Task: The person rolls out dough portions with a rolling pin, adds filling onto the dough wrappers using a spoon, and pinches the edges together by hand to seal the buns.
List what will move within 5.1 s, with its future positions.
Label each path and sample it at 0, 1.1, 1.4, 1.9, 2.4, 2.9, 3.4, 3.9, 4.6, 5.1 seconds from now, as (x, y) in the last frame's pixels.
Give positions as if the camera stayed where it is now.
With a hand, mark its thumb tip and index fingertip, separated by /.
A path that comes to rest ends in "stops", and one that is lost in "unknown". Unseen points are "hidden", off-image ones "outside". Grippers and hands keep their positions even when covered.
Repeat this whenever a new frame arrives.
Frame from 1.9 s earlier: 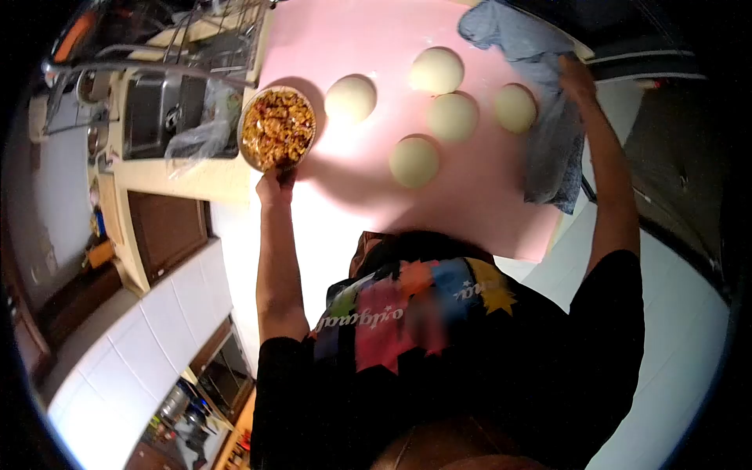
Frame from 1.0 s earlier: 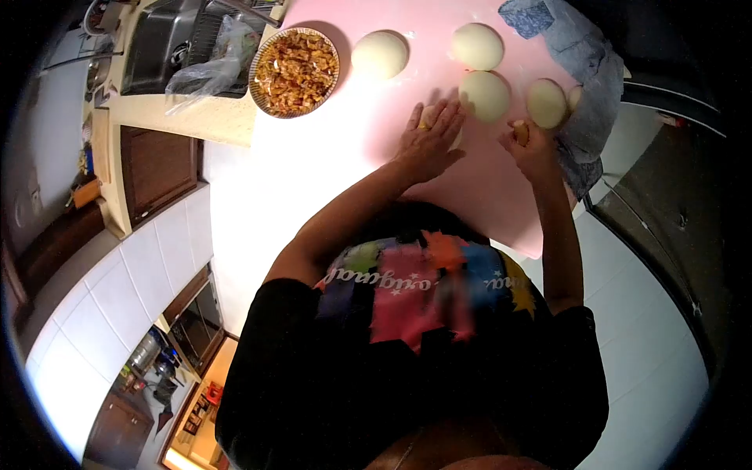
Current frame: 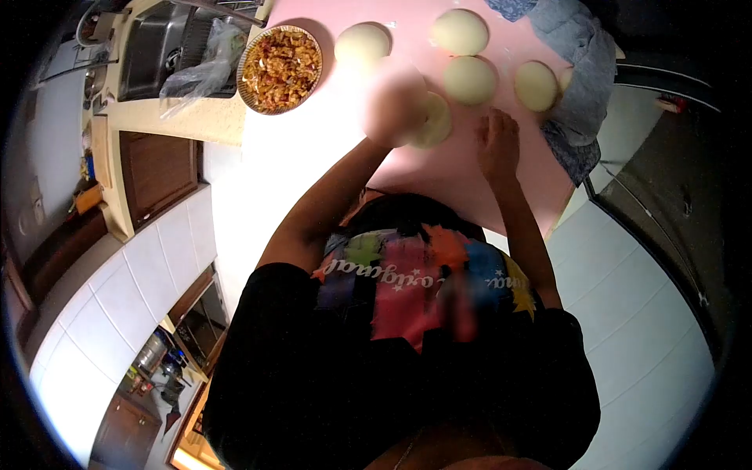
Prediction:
round dough portion: (425, 120) (392, 126) (394, 123) (397, 127) (393, 129) (407, 120) (413, 116) stops
wooden rolling pin: (486, 135) (513, 176) stops
small white liner sheet: hidden (394, 125) (397, 122) (399, 126) (393, 130) (410, 122) (418, 120) (426, 123) (447, 118) (447, 115)
left hand: (427, 118)/(420, 98) (361, 170)/(365, 141) (362, 169)/(362, 139) (364, 142)/(373, 115) (363, 138)/(365, 120) (366, 143)/(366, 117) (382, 145)/(383, 113) (409, 148)/(400, 111) (429, 148)/(420, 109) (436, 146)/(431, 112)
right hand: (480, 126)/(490, 108) (379, 111)/(374, 99) (379, 110)/(377, 104) (396, 124)/(393, 122) (381, 123)/(374, 113) (401, 119)/(404, 103) (393, 121)/(404, 122) (425, 123)/(424, 118) (453, 108)/(453, 119) (442, 120)/(449, 125)

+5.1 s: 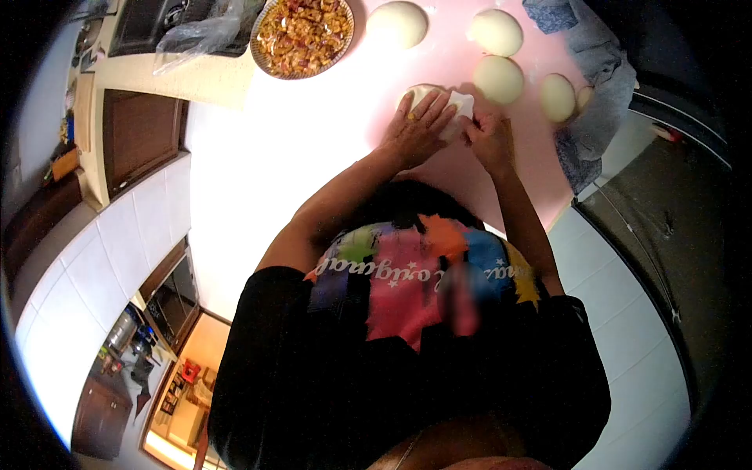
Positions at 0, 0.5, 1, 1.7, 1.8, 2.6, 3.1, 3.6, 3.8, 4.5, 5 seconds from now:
blue cloth: (602, 70) (602, 70) (602, 70) (615, 67) (619, 49) (593, 42) (598, 40) (598, 40) (600, 31) (596, 41) (596, 41)
small white liner sheet: (459, 112) (511, 64) outside stops
left hand: (450, 142)/(452, 107) (452, 146)/(455, 109) (468, 134)/(475, 102) (471, 131)/(486, 94) (466, 128)/(484, 91) (419, 91)/(408, 72) (437, 110)/(429, 98) (421, 103)/(411, 94) (422, 104)/(412, 93) (425, 103)/(416, 91) (464, 116)/(475, 76)
right hand: (461, 117)/(466, 123) (522, 65)/(517, 68) (512, 68)/(516, 52) (670, 106)/(672, 103) unknown

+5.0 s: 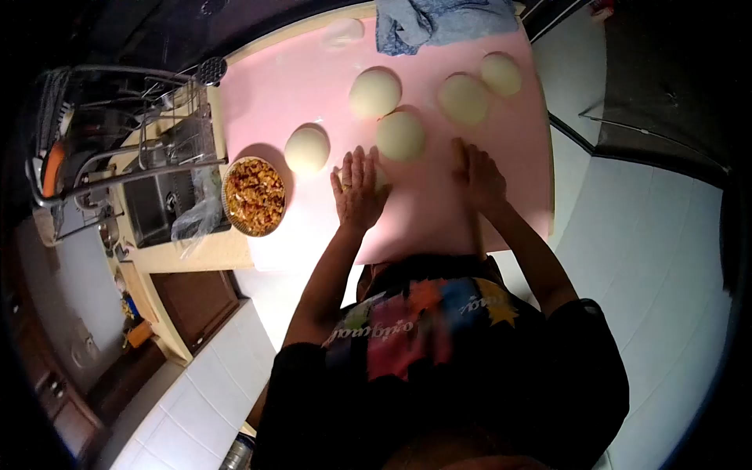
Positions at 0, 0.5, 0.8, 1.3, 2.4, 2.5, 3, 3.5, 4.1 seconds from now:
translucent white container lid: hidden hidden hidden (541, 352) (551, 335) (557, 338) stops
left hand: (388, 186)/(369, 153) (355, 185)/(337, 158) (390, 212)/(387, 207) (503, 305)/(499, 299) (548, 326)/(544, 323) (552, 329)/(549, 325) (553, 317)/(554, 316) (558, 337)/(559, 336) (557, 341)/(557, 339)
right hand: (460, 171)/(469, 147) (475, 219)/(499, 203) (471, 257)/(479, 247) (500, 321)/(493, 321) (527, 329)/(535, 335) (534, 334)/(541, 339) (539, 333)/(546, 337) (539, 333)/(545, 332) (545, 332)/(548, 334)

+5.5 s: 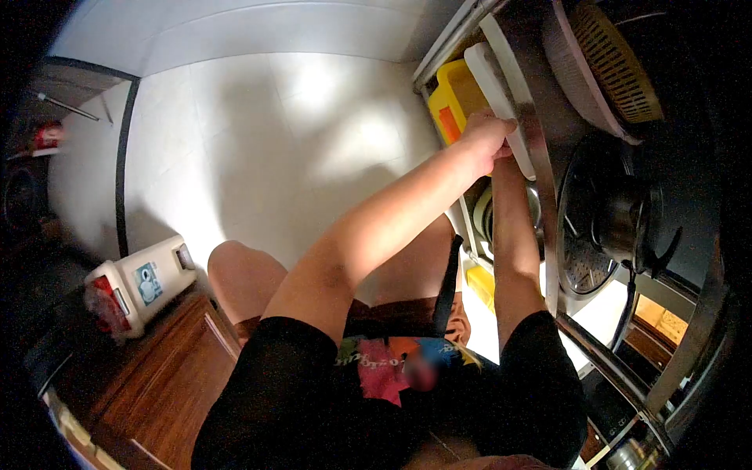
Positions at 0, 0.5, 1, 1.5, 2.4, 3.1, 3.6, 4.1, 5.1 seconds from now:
translucent white container lid: (501, 106) (490, 113) (445, 87) hidden hidden hidden hidden hidden hidden
left hand: (514, 122)/(512, 116) (509, 109)/(498, 100) (252, 65)/(316, 47) unknown
right hand: (492, 115)/(498, 106) (445, 129)/(433, 114) (304, 87)/(297, 73) unknown

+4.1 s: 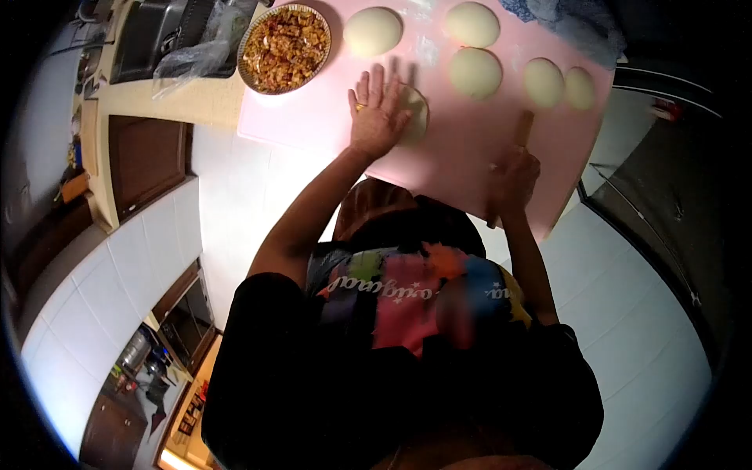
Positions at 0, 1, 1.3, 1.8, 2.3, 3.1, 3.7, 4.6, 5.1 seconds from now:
round dough portion: (401, 114) (396, 114) (402, 116) (382, 129) (382, 129) (383, 129) (384, 127) (392, 128) (392, 128)
wooden rolling pin: (509, 169) (398, 134) (407, 141) (395, 159) (394, 157) (420, 116) (384, 169) (392, 140) (388, 122)
left hand: (409, 112)/(395, 75) (388, 148)/(370, 108) (392, 102)/(383, 77) (387, 159)/(369, 123) (381, 165)/(368, 133) (371, 158)/(336, 132) (368, 184)/(357, 171) (383, 141)/(354, 109) (373, 116)/(340, 87)
right hand: (498, 165)/(521, 149) (411, 146)/(416, 116) (449, 158)/(442, 139) (416, 165)/(420, 143) (415, 166)/(422, 140) (445, 143)/(452, 124) (376, 104)/(379, 83) (430, 137)/(434, 105) (415, 117)/(419, 84)

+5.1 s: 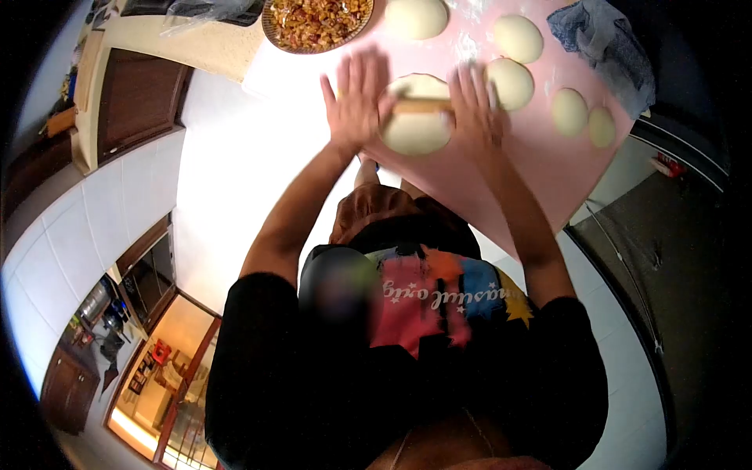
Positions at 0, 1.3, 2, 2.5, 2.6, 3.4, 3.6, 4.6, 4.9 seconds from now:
round dough portion: (417, 114) (440, 117) (361, 142) (207, 126) (198, 126) (133, 174) (97, 164) (52, 115) (54, 113)
wooden rolling pin: (417, 106) (527, 165) (527, 165) (527, 165) (527, 165) (527, 165) (527, 165) hidden hidden
left hand: (400, 96)/(372, 57) (444, 147)/(440, 137) (365, 114)/(403, 94) (177, 104)/(219, 75) (167, 110)/(206, 79) (116, 167)/(124, 140) (89, 166)/(94, 142) (47, 127)/(54, 105) (48, 124)/(55, 105)
right hand: (443, 109)/(456, 77) (481, 125)/(455, 110) (389, 140)/(387, 95) (322, 68)/(320, 61) (308, 67)/(311, 66) (306, 53)/(306, 37) (213, 55)/(213, 45) unknown

